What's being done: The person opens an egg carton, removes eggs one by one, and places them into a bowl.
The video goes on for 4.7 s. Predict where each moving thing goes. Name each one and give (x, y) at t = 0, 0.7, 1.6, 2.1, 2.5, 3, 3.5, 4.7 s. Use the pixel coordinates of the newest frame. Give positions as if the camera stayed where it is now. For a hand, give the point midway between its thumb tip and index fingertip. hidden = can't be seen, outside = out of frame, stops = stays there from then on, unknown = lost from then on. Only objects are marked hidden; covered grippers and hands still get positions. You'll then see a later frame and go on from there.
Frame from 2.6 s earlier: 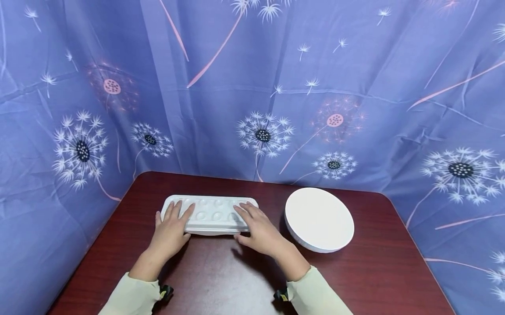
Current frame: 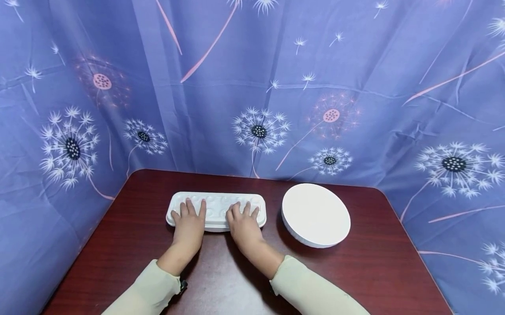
right hand: (236, 211) (233, 214) (233, 214) (232, 215) (231, 216) (235, 217) (238, 221) (260, 208)

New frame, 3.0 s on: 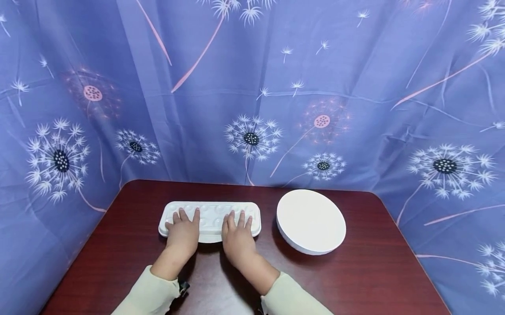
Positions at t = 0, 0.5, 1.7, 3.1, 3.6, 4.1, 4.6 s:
white plastic egg carton: (210, 220) (210, 219) (211, 217) (210, 212) (211, 210) (211, 207) (212, 205)
left hand: (197, 217) (195, 225) (189, 218) (166, 205) (166, 200) (164, 199) (168, 199)
right hand: (229, 225) (232, 229) (254, 215) (261, 206) stops

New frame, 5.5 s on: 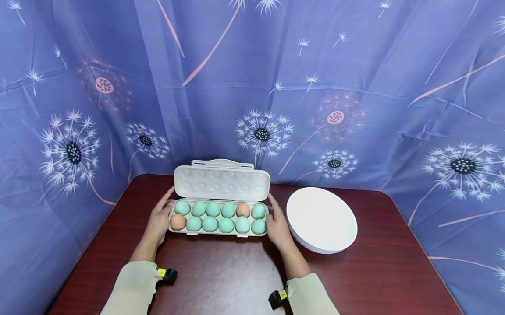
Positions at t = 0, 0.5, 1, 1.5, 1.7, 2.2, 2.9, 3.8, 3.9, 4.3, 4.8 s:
mint green egg: (259, 227) (259, 227) (259, 227) (259, 227) (259, 227) (257, 226) (257, 226) (259, 224) (260, 223) (269, 213) (287, 207)
right hand: (271, 203) (272, 203) (271, 203) (266, 204) (262, 208) (257, 221) (257, 225) (259, 221) (260, 219) (269, 211) (289, 204)

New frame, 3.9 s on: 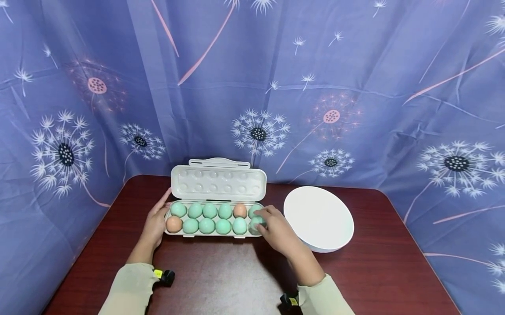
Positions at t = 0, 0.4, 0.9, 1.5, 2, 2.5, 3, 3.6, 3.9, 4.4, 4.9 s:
mint green egg: (257, 223) (266, 213) (284, 207) (297, 213) (298, 224) (299, 227) (301, 230) stops
right hand: (257, 219) (266, 211) (287, 204) (300, 210) (300, 221) (301, 224) (304, 228) (306, 229) (308, 228) (307, 222) (303, 214)

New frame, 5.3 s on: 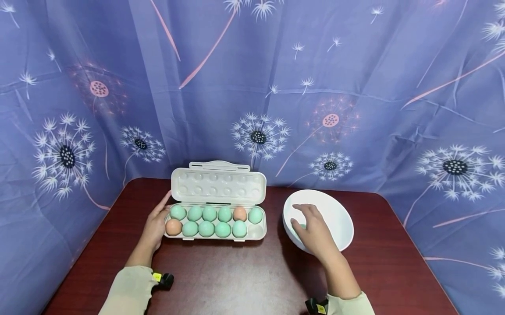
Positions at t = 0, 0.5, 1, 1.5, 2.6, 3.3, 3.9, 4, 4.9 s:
pale mint green egg: (239, 229) (239, 229) (239, 229) (239, 229) (239, 228) (238, 228) (242, 224) (245, 221) (274, 210)
right hand: (295, 212) (279, 215) (265, 222) (252, 227) (242, 226) (241, 227) (245, 223) (247, 221) (275, 209)

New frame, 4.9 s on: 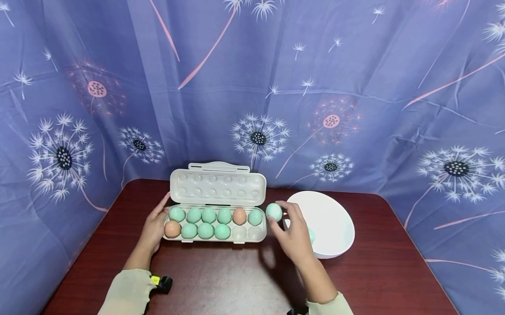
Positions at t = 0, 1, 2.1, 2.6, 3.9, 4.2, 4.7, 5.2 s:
pale mint green egg: (274, 212) (295, 218) (293, 225) (293, 226) (295, 229) (295, 229) (299, 229) hidden
right hand: (275, 210) (296, 215) (295, 223) (296, 225) (296, 227) (296, 227) (295, 222) (292, 215)

